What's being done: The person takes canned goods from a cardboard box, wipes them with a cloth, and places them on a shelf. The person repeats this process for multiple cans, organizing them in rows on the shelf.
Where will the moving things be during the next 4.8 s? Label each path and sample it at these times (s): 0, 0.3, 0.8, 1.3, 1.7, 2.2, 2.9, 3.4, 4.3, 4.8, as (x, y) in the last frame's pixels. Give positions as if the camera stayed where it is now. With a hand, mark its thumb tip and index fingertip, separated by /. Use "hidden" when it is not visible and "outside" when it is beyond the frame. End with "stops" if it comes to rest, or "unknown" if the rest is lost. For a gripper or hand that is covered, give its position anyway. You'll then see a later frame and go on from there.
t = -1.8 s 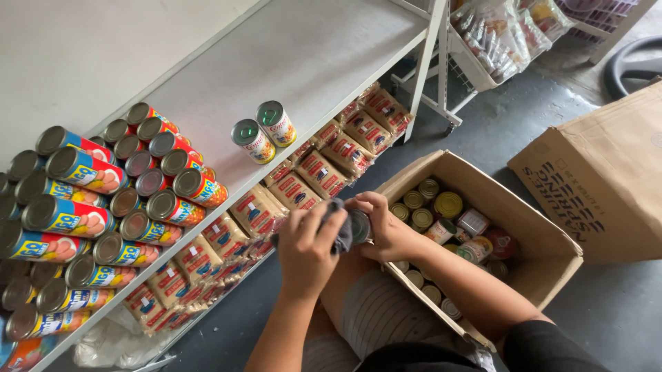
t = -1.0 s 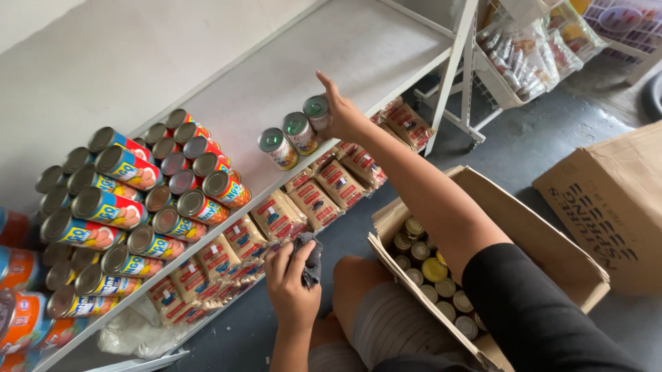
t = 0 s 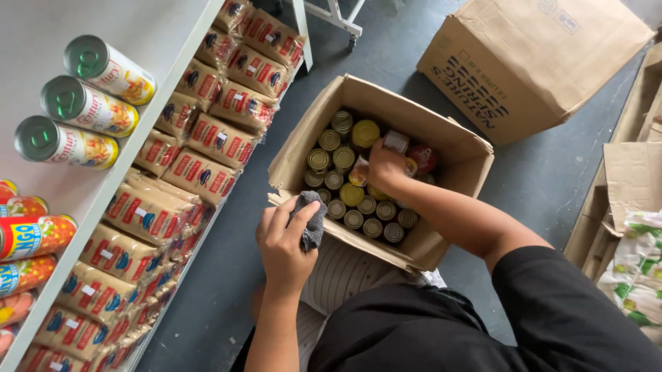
gray cloth: (311, 219) (306, 220) (265, 218) (261, 260) (250, 262) (173, 260) (194, 272) (197, 270) (349, 202) (314, 205)
white can with green lid: (362, 170) (361, 157) (287, 204) (251, 227) (242, 235) (214, 201) (51, 34) (54, 47) stops
white can with green lid: (396, 205) (396, 205) (396, 205) (396, 205) (396, 205) hidden hidden hidden (394, 176) (350, 178)
left hand: (312, 220)/(316, 201) (310, 221)/(313, 204) (263, 222)/(260, 199) (263, 261)/(263, 237) (257, 260)/(256, 242) (181, 266)/(166, 243) (197, 276)/(186, 255) (200, 277)/(190, 253) (344, 211)/(357, 191) (323, 203)/(321, 185)
right hand: (356, 173)/(381, 147) (360, 172)/(375, 132) (290, 219)/(292, 168) (265, 241)/(249, 172) (262, 246)/(239, 180) (245, 217)/(201, 133) (85, 30)/outside (45, 18)/outside (401, 182)/(379, 169) (352, 204)/(336, 170)

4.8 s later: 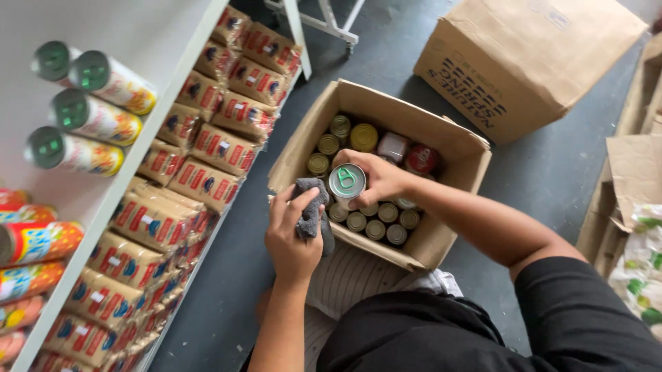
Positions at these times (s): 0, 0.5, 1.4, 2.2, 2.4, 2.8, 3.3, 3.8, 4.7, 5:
gray cloth: (312, 210) (265, 246) (212, 265) (198, 316) (196, 316) (199, 309) (287, 236) (353, 204) (284, 217) (289, 223)
white can with green lid: (350, 182) (282, 207) (237, 223) (26, 95) (59, 104) (19, 106) stops
white can with green lid: hidden hidden hidden hidden hidden hidden (409, 197) (412, 188) (320, 174) (291, 198)
left hand: (322, 207)/(318, 190) (264, 244)/(267, 223) (224, 267)/(215, 247) (199, 314)/(184, 297) (200, 309)/(187, 296) (204, 308)/(190, 288) (293, 229)/(289, 215) (355, 208)/(363, 191) (289, 200)/(280, 184) (286, 229)/(289, 204)
right hand: (352, 208)/(335, 175) (283, 229)/(267, 191) (242, 246)/(214, 208) (42, 114)/(15, 64) (75, 121)/(61, 80) (19, 82)/(10, 24) (391, 203)/(377, 181) (398, 202)/(399, 197) (313, 203)/(308, 156) (289, 222)/(277, 185)

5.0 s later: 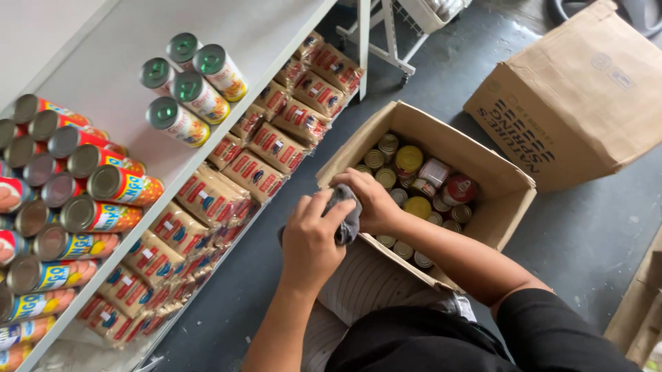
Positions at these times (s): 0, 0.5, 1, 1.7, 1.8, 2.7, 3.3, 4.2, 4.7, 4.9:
gray cloth: (344, 214) (319, 223) (247, 230) (207, 260) (206, 262) (213, 260) (322, 214) (345, 201) (335, 201) (334, 196)
white can with green lid: (346, 194) (336, 208) (279, 218) (109, 98) (122, 101) (140, 98) stops
gold can with price sticker: hidden hidden hidden hidden hidden hidden hidden (392, 173) (388, 160) (376, 180)
left hand: (339, 219)/(348, 197) (323, 231)/(329, 214) (257, 242)/(255, 214) (214, 269)/(201, 242) (218, 269)/(202, 242) (220, 261)/(211, 238) (325, 220)/(328, 199) (347, 204)/(351, 186) (332, 180)/(332, 174) (337, 177)/(334, 170)
right hand: (337, 218)/(335, 182) (325, 226)/(317, 189) (288, 236)/(268, 195) (137, 111)/(114, 69) (150, 112)/(125, 75) (176, 141)/(150, 98) (356, 164)/(358, 149) (375, 193)/(381, 169) (400, 163)/(375, 148) (367, 204)/(362, 168)

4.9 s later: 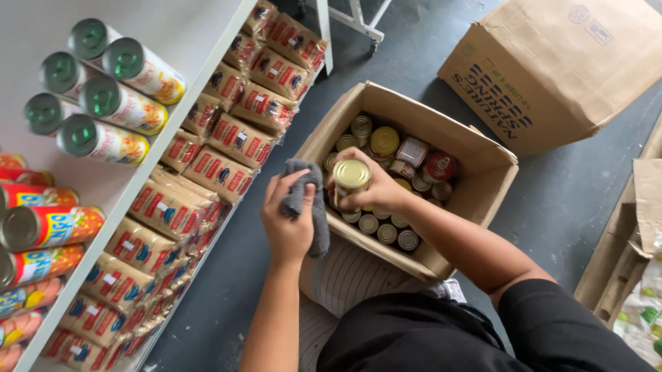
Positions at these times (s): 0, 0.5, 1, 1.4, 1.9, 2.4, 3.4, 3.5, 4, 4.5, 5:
gray cloth: (307, 202) (312, 203) (236, 196) (213, 190) (228, 198) (231, 199) (302, 199) (301, 199) (291, 207) (292, 183) (323, 194)
gold can with price sticker: (351, 183) (314, 219) (273, 193) (238, 87) (158, 26) (170, 33) (160, 44) stops
gold can: hidden hidden hidden hidden hidden hidden (334, 170) (334, 166) (342, 163) (322, 194) (329, 196)
left hand: (308, 181)/(304, 172) (307, 204)/(308, 185) (247, 190)/(237, 178) (225, 184)/(210, 173) (236, 192)/(226, 179) (240, 194)/(228, 183) (309, 199)/(305, 184) (309, 199)/(304, 185) (300, 205)/(293, 191) (302, 184)/(294, 166) (313, 195)/(321, 181)
right hand: (344, 205)/(336, 164) (317, 229)/(297, 186) (306, 177)/(281, 138) (259, 82)/(260, 43) (193, 51)/outside (216, 56)/(190, 13) (323, 189)/(345, 161) (324, 181)/(343, 158) (359, 162)/(342, 137) (322, 210)/(307, 173) (326, 217)/(303, 181)

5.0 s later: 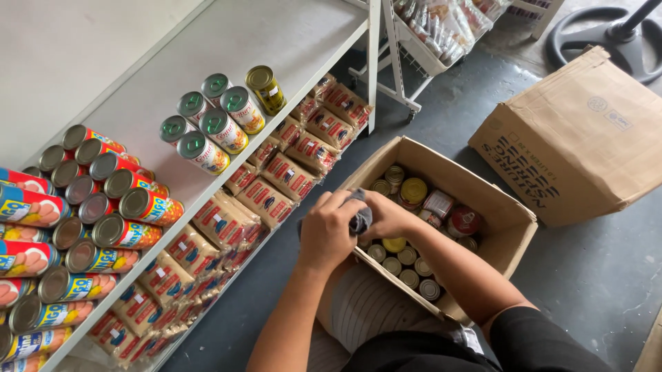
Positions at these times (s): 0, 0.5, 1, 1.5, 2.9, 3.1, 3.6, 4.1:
gray cloth: (357, 214) (343, 216) (310, 220) (304, 225) (347, 216) (343, 215) (341, 209) (338, 201)
gold can: (362, 215) (353, 203) (314, 75) (290, 69) (279, 72) stops
gold can: hidden hidden hidden hidden (378, 183) (383, 177) (372, 187) (358, 199)
left hand: (348, 214)/(356, 202) (345, 220)/(352, 208) (308, 227)/(310, 205) (305, 237)/(305, 211) (345, 226)/(351, 205) (346, 222)/(349, 204) (350, 207)/(347, 192) (338, 209)/(343, 192)
right hand: (356, 237)/(339, 205) (348, 229)/(336, 195) (310, 93)/(308, 49) (291, 90)/(285, 50) (371, 196)/(383, 179) (377, 186)/(392, 163) (365, 196)/(365, 169) (352, 216)/(349, 179)

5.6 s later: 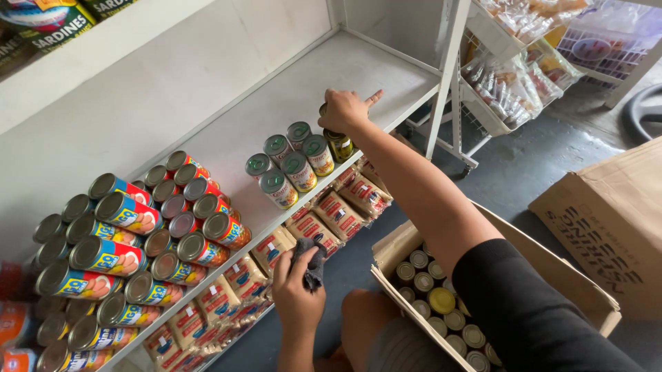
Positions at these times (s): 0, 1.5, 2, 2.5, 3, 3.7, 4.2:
gray cloth: (310, 263) (379, 251) (378, 243) (399, 248) (385, 287) (375, 314) (361, 313)
gold can: (327, 114) hidden hidden (324, 100) stops
white can with green lid: hidden hidden (424, 215) (428, 254) (411, 276) (389, 292) (364, 258)
left hand: (312, 273)/(312, 248) (379, 254)/(386, 239) (380, 247)/(384, 236) (409, 242)/(406, 230) (382, 298)/(399, 287) (373, 313)/(389, 303) (372, 311)/(355, 295)
right hand: (321, 123)/(328, 104) (409, 228)/(424, 208) (435, 216)/(441, 209) (423, 271)/(418, 246) (404, 298)/(410, 262) (373, 313)/(375, 275) (391, 269)/(356, 257)

